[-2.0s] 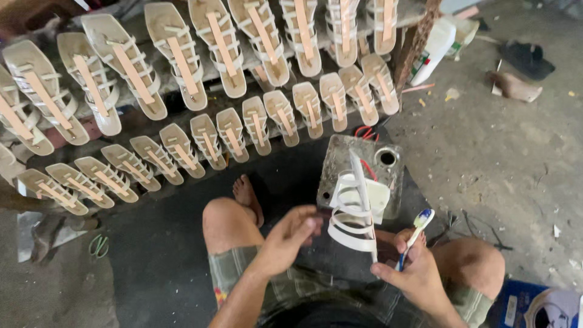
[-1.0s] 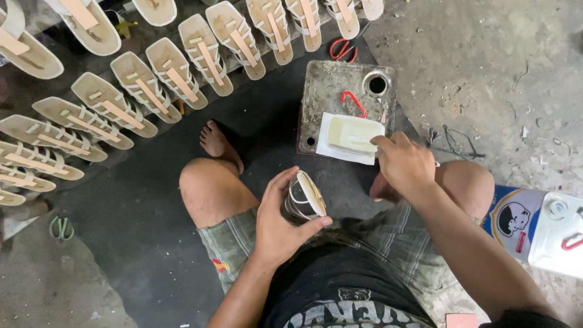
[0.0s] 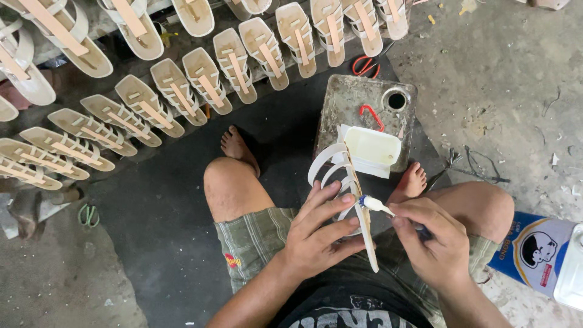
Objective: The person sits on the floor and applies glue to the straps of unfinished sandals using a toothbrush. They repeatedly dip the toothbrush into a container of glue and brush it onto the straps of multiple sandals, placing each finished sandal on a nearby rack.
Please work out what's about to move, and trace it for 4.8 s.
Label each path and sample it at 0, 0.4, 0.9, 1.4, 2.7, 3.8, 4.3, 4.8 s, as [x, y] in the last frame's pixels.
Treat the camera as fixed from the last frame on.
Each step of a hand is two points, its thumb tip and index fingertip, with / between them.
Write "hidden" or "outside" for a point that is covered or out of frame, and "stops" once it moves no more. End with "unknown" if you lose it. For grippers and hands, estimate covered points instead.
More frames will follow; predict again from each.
white strappy sandal: [353, 199] [353, 197] [354, 203] [361, 209] [344, 180] hidden hidden [356, 215]
blue and white toothbrush: [390, 212] [387, 215] [385, 225] [395, 227] [402, 240] hidden hidden [379, 202]
left hand: [367, 245]/[354, 222] [366, 243]/[354, 217] [368, 250]/[353, 229] [372, 254]/[356, 219] [402, 199]/[382, 147] unknown
right hand: [398, 219]/[399, 208] [395, 220]/[397, 212] [396, 230]/[394, 221] [401, 232]/[403, 226] [401, 246]/[396, 234] [424, 134]/[422, 130] [403, 170]/[404, 163] [381, 210]/[385, 200]

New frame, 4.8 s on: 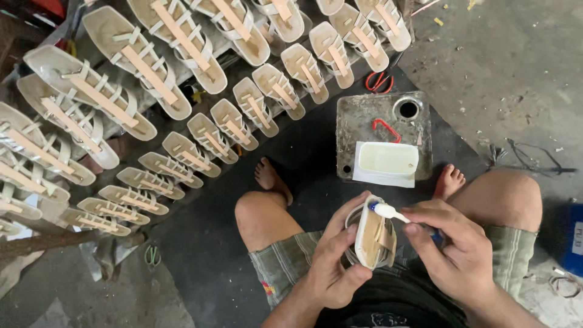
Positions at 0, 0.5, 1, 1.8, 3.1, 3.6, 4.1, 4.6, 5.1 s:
white strappy sandal: [372, 235] [369, 250] [379, 278] [361, 285] [388, 285] [369, 269] [384, 279] [381, 282] [374, 280]
blue and white toothbrush: [403, 218] [398, 244] [409, 232] [417, 253] [422, 173] [429, 192] [408, 240] [414, 243] [414, 257]
left hand: [363, 269]/[353, 223] [370, 288]/[356, 244] [369, 294]/[365, 234] [346, 256]/[355, 202] [354, 245]/[376, 228] [338, 228]/[347, 201] [360, 245]/[364, 209] [359, 249]/[363, 211] [353, 249]/[354, 209]
right hand: [407, 226]/[407, 215] [403, 249]/[403, 239] [417, 234]/[419, 226] [423, 244]/[424, 239] [420, 177]/[417, 169] [433, 194]/[430, 186] [417, 238]/[415, 232] [424, 239]/[420, 232] [421, 253]/[416, 245]

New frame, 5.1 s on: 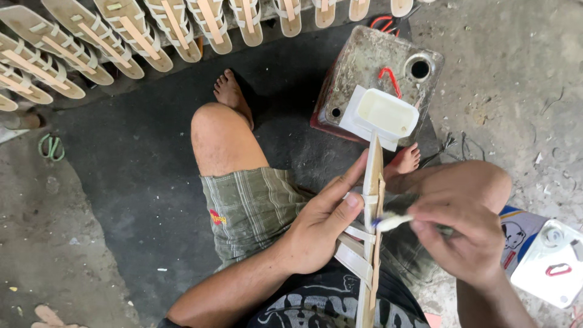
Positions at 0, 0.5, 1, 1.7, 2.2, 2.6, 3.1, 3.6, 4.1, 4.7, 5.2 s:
white strappy sandal: [370, 235] [372, 230] [355, 235] [348, 210] [372, 213] [367, 207] [372, 216] [366, 203] [363, 197] [363, 198] [359, 192]
blue and white toothbrush: [407, 219] [406, 225] [388, 232] [416, 124] [402, 206] [405, 224] [412, 210] [411, 240] [408, 236] [412, 237] [418, 242]
left hand: [360, 198]/[365, 155] [360, 209]/[361, 154] [331, 212]/[342, 166] [339, 196]/[329, 150] [365, 211]/[350, 145] [361, 205]/[340, 141] [364, 228]/[348, 145] [366, 251]/[333, 144] [368, 239]/[327, 132] [368, 236]/[328, 133] [367, 231]/[320, 130]
right hand: [413, 217]/[416, 209] [416, 225]/[420, 216] [394, 233]/[398, 226] [418, 127]/[419, 124] [410, 212]/[410, 201] [411, 222]/[412, 214] [420, 215]/[425, 206] [419, 236]/[424, 227] [414, 236]/[421, 227] [418, 238]/[422, 228] [425, 245]/[428, 234]

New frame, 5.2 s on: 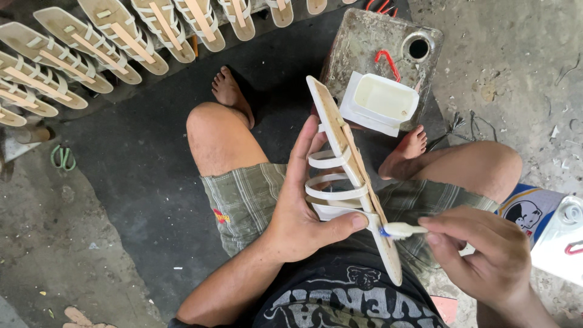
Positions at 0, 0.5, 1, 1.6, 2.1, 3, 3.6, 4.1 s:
white strappy sandal: [353, 182] [355, 183] [350, 190] [366, 161] [344, 146] [351, 159] [351, 151] [358, 155]
blue and white toothbrush: [419, 230] [418, 229] [402, 239] [440, 226] [432, 124] [400, 202] [400, 221] [401, 215]
left hand: [362, 222]/[309, 122] [364, 225]/[316, 124] [351, 220]/[323, 125] [335, 153]/[322, 121] [355, 168]/[333, 124] [353, 196]/[354, 199] [354, 193]/[357, 193] [357, 185]/[358, 179]
right hand: [426, 232]/[429, 221] [428, 230]/[431, 221] [408, 230]/[406, 218] [399, 195]/[420, 188] [417, 138]/[430, 123] [409, 208]/[405, 194] [405, 223]/[407, 214] [406, 217]/[407, 208]

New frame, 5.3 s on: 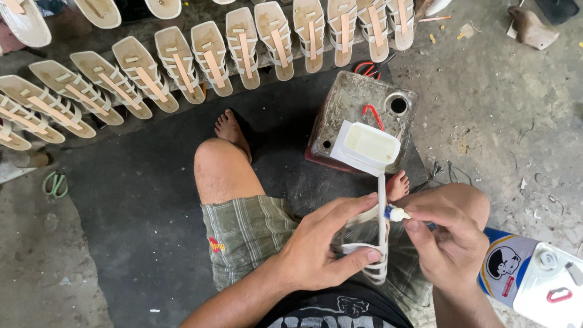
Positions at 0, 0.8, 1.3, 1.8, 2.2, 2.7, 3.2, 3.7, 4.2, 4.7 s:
white strappy sandal: [378, 232] [381, 248] [376, 245] [374, 246] [370, 246] [342, 227] [357, 228] [358, 231] [357, 229] [351, 220]
blue and white toothbrush: [407, 216] [413, 217] [411, 237] [406, 239] [420, 250] [393, 152] [389, 232] [390, 231] [392, 243] [393, 253]
left hand: [374, 257]/[372, 196] [377, 245]/[377, 181] [367, 232]/[366, 179] [364, 229]/[361, 178] [351, 219]/[353, 180] [319, 210]/[325, 191] [346, 228]/[338, 180] [353, 236]/[347, 180] [351, 233]/[343, 176] [345, 224]/[334, 172]
right hand: [410, 221]/[415, 214] [414, 218]/[420, 213] [416, 235]/[420, 226] [413, 239]/[418, 232] [425, 239]/[424, 228] [395, 152]/[394, 147] [394, 236]/[393, 223] [398, 234]/[398, 224] [397, 243]/[399, 236] [398, 251]/[400, 242]

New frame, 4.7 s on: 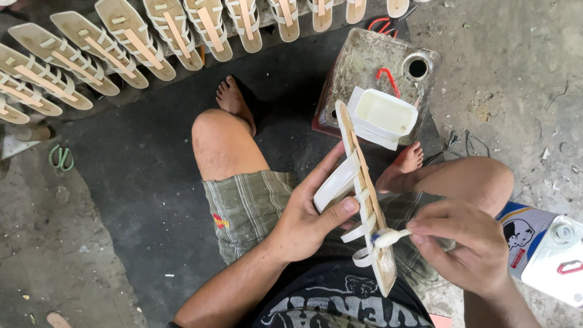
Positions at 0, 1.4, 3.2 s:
blue and white toothbrush: [406, 232] [414, 243] hidden
left hand: [355, 203]/[344, 145] [353, 203]/[343, 146] [328, 56]/[308, 50]
right hand: [412, 231]/[415, 222] [417, 242]/[420, 234] unknown

